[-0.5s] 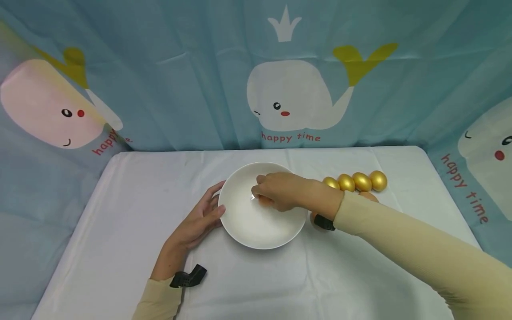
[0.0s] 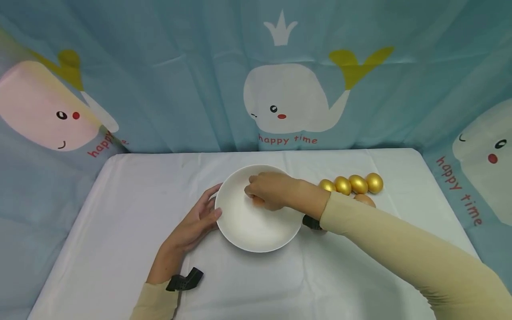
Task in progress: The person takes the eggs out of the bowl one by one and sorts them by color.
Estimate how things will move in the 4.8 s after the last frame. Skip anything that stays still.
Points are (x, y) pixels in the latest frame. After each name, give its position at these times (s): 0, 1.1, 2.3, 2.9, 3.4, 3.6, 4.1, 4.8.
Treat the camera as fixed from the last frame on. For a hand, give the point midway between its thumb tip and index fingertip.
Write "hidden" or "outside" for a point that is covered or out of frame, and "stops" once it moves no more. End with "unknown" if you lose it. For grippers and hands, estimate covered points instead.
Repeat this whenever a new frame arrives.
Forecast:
brown egg: (259, 200) (261, 198) (264, 192) (275, 190) (308, 184) (328, 184) (365, 189) (385, 193)
right hand: (252, 201) (255, 200) (259, 197) (268, 191) (303, 184) (325, 183) (361, 188) (382, 192)

